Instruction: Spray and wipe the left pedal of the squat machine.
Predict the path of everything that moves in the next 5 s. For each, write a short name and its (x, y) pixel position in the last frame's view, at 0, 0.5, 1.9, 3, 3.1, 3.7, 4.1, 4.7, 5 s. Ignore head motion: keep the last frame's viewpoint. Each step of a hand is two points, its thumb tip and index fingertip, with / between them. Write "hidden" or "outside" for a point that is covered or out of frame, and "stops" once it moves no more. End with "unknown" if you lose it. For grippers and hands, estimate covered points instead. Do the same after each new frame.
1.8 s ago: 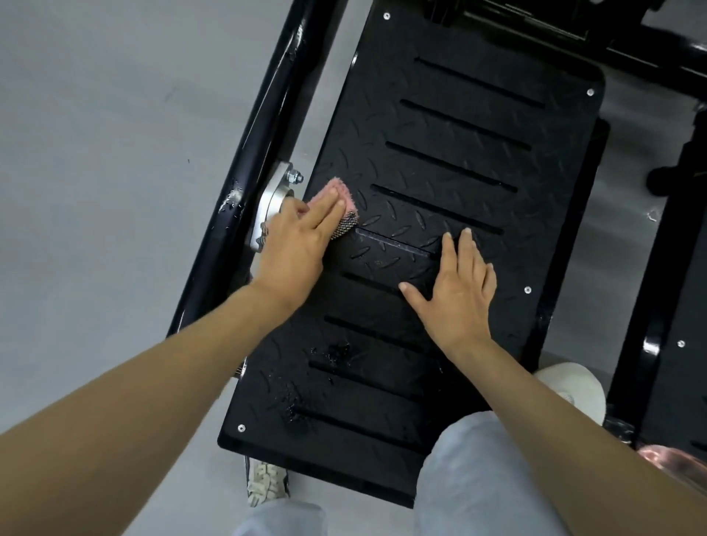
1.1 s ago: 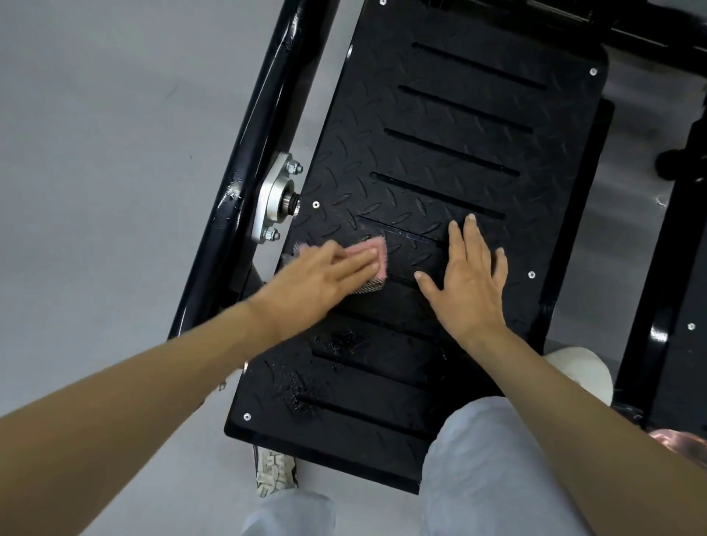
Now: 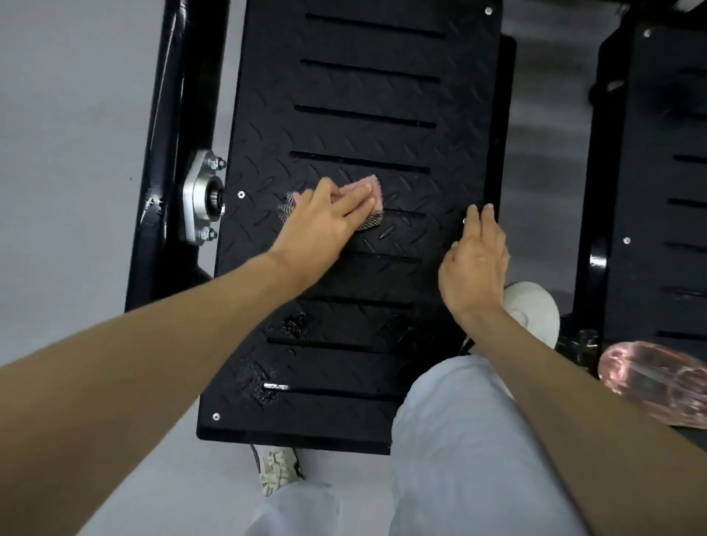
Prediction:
pink cleaning cloth with mesh: (348, 201) (397, 215) (444, 264) (397, 246) (384, 246) (350, 268) (291, 253) (274, 277) (282, 279)
left hand: (322, 228)/(365, 195) (377, 245)/(423, 210) (473, 291)/(511, 264) (369, 278)/(427, 237) (366, 285)/(409, 234) (329, 297)/(384, 263) (275, 283)/(317, 239) (241, 314)/(290, 268) (285, 318)/(309, 261)
right hand: (462, 247)/(479, 203) (496, 261)/(508, 222) (552, 224)/(536, 221) (475, 319)/(505, 272) (451, 320)/(487, 274) (413, 307)/(433, 267) (396, 293)/(420, 257) (411, 303)/(441, 268) (425, 305)/(451, 275)

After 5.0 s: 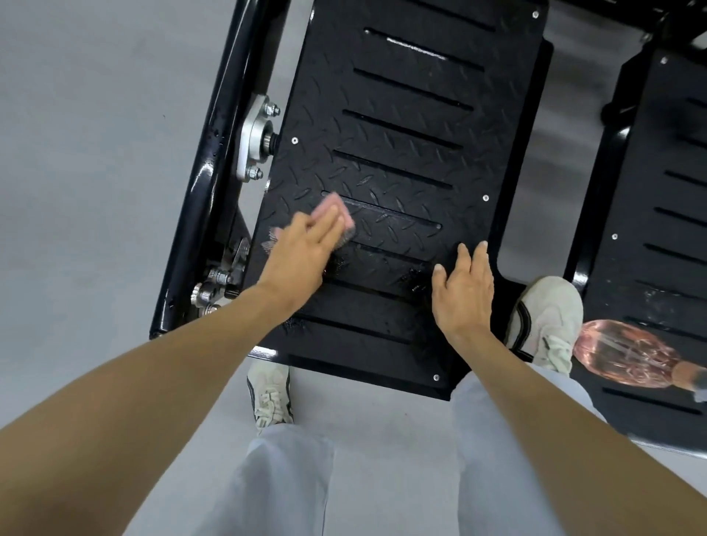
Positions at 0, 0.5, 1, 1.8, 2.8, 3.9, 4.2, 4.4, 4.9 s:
pink cleaning cloth with mesh: (321, 221) (386, 253) (429, 269) (483, 208) (405, 291) (327, 267) (288, 247) (319, 285) (286, 273)
left hand: (318, 257)/(349, 208) (372, 276)/(414, 245) (412, 285)/(461, 271) (470, 222)/(516, 199) (383, 306)/(437, 295) (314, 296)/(350, 259) (281, 284)/(309, 235) (303, 307)/(350, 281) (259, 298)/(305, 262)
right hand: (441, 263)/(466, 242) (454, 277)/(475, 257) (471, 294)/(485, 270) (494, 318)/(487, 306) (452, 335)/(475, 273) (408, 329)/(436, 282) (404, 327)/(436, 281) (405, 327)/(436, 282) (408, 332)/(437, 282)

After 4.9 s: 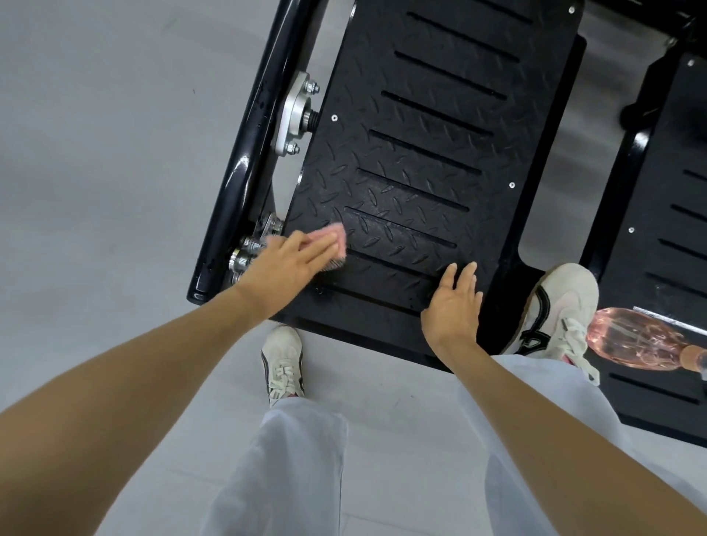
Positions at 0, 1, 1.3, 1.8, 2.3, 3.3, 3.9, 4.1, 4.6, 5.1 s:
pink cleaning cloth with mesh: (319, 244) (301, 273) (322, 312) (333, 281) (384, 271) (502, 220) (454, 291) (439, 329) (442, 328) (392, 294)
left hand: (291, 267)/(339, 235) (284, 314)/(316, 270) (300, 327)/(348, 305) (322, 309)/(351, 270) (368, 292)/(412, 272) (484, 239)/(534, 220) (432, 316)/(479, 296) (417, 337)/(469, 337) (425, 335)/(469, 338) (369, 325)/(411, 290)
right hand: (430, 308)/(461, 262) (432, 300)/(461, 263) (428, 308)/(459, 265) (414, 353)/(451, 323) (438, 349)/(475, 321) (494, 349)/(508, 317) (496, 349)/(513, 313) (497, 353)/(513, 316) (491, 357)/(508, 313) (478, 338)/(505, 310)

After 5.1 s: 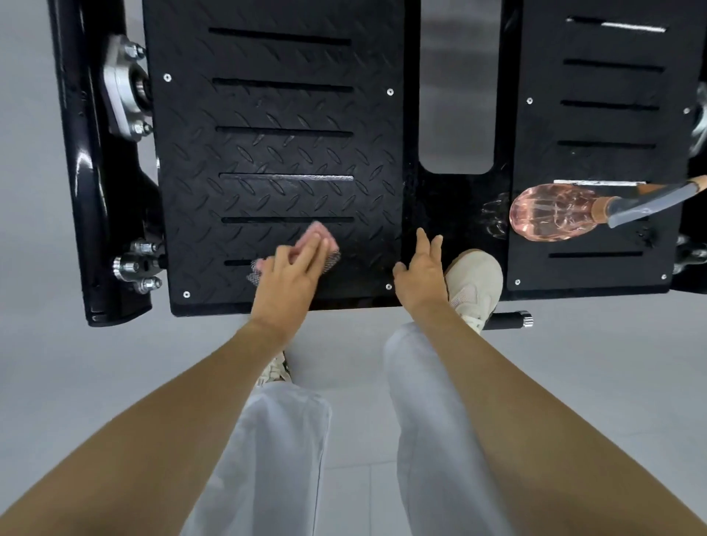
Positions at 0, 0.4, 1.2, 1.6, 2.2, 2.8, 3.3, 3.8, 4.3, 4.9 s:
pink cleaning cloth with mesh: (306, 249) (305, 266) (273, 277) (188, 284) (187, 300) (381, 298) (383, 266) (368, 263) (361, 284) (232, 284)
left hand: (295, 288)/(322, 238) (293, 305)/(323, 259) (282, 315)/(285, 259) (194, 331)/(181, 271) (215, 327)/(182, 290) (380, 320)/(387, 272) (376, 288)/(407, 245) (363, 289)/(385, 240) (365, 303)/(379, 254) (235, 301)/(256, 250)
right hand: (403, 263)/(424, 226) (385, 300)/(397, 256) (388, 302)/(401, 253) (400, 312)/(406, 255) (411, 312)/(405, 258) (434, 292)/(420, 249) (451, 295)/(442, 249) (443, 288)/(438, 239) (399, 303)/(395, 254) (350, 299)/(359, 251)

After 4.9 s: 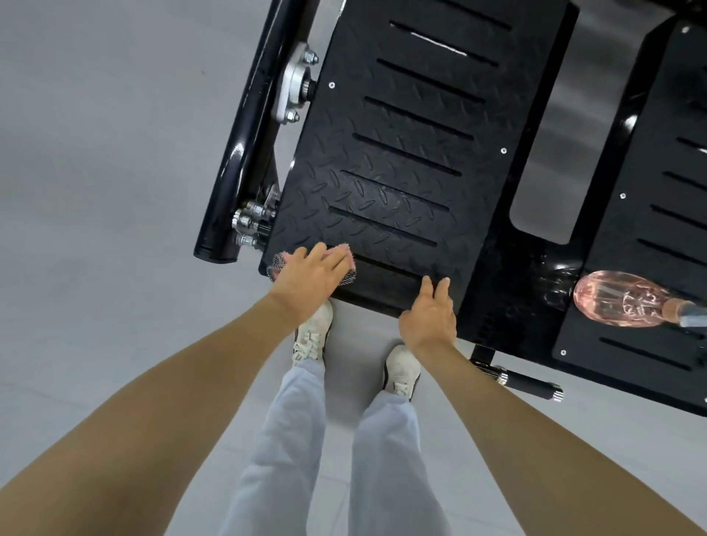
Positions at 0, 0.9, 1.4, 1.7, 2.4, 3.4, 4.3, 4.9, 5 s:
pink cleaning cloth with mesh: (320, 263) (339, 237) (415, 253) (328, 225) (357, 194) (336, 179) (452, 183) (365, 149) (347, 144)
left hand: (317, 278)/(351, 241) (346, 246)/(356, 211) (415, 272)/(444, 237) (320, 242)/(352, 205) (355, 208)/(357, 174) (331, 198)/(342, 169) (449, 196)/(460, 158) (350, 177)/(374, 131) (335, 174)/(352, 128)
right hand: (413, 312)/(433, 273) (434, 291)/(454, 255) (444, 299)/(456, 262) (441, 292)/(455, 254) (444, 261)/(464, 223) (433, 250)/(452, 218) (465, 229)/(484, 195) (461, 217)/(475, 176) (463, 214)/(477, 173)

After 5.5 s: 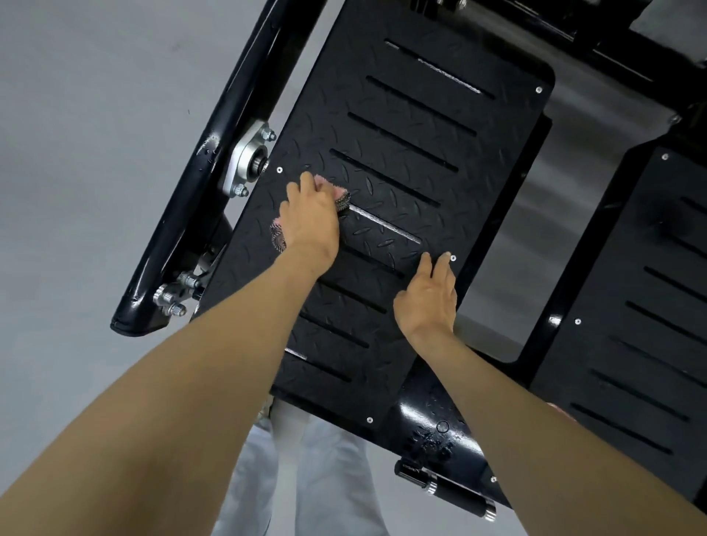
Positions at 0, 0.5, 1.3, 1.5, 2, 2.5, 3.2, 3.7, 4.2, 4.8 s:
pink cleaning cloth with mesh: (316, 206) (392, 239) (327, 161) (375, 187) (379, 184) (350, 114) (438, 170) (344, 117) (370, 97) (430, 116)
left hand: (311, 216)/(320, 183) (390, 249)/(417, 221) (316, 173)/(327, 135) (375, 195)/(387, 161) (364, 202)/(398, 168) (332, 125)/(345, 97) (439, 181)/(465, 144) (326, 124)/(348, 104) (371, 101)/(380, 67) (416, 134)/(457, 97)
right hand: (407, 290)/(432, 249) (414, 288)/(442, 248) (424, 248)/(447, 211) (429, 249)/(454, 206) (433, 250)/(460, 209) (436, 228)/(470, 191) (444, 218)/(481, 183) (444, 199)/(479, 165) (445, 186)/(480, 150) (461, 188)/(494, 153)

